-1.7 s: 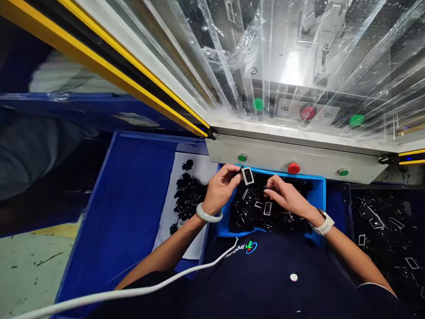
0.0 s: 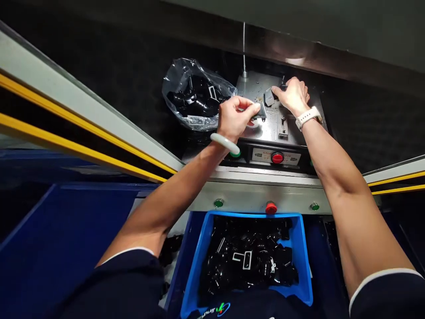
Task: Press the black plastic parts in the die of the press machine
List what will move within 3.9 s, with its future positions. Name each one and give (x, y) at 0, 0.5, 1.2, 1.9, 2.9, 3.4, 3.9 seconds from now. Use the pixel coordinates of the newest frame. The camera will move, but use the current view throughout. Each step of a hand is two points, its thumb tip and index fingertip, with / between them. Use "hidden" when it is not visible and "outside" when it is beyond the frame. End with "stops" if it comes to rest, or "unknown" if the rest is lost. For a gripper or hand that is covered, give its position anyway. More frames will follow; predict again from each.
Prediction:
black plastic frame part: (261, 111) (278, 81) hidden hidden hidden (283, 90) hidden
black plastic frame part: hidden hidden hidden hidden (269, 221) (263, 122) (278, 82)
left hand: (258, 106)/(254, 108) (284, 87)/(278, 82) (219, 200)/(217, 187) (241, 266)/(254, 251) (269, 222)/(271, 217) (265, 115)/(256, 117) (282, 92)/(277, 84)
right hand: (275, 80)/(287, 84) (341, 232)/(339, 210) (318, 205)/(317, 203) (273, 246)/(272, 243) (272, 221)/(273, 221) (273, 86)/(294, 84) (342, 233)/(339, 208)

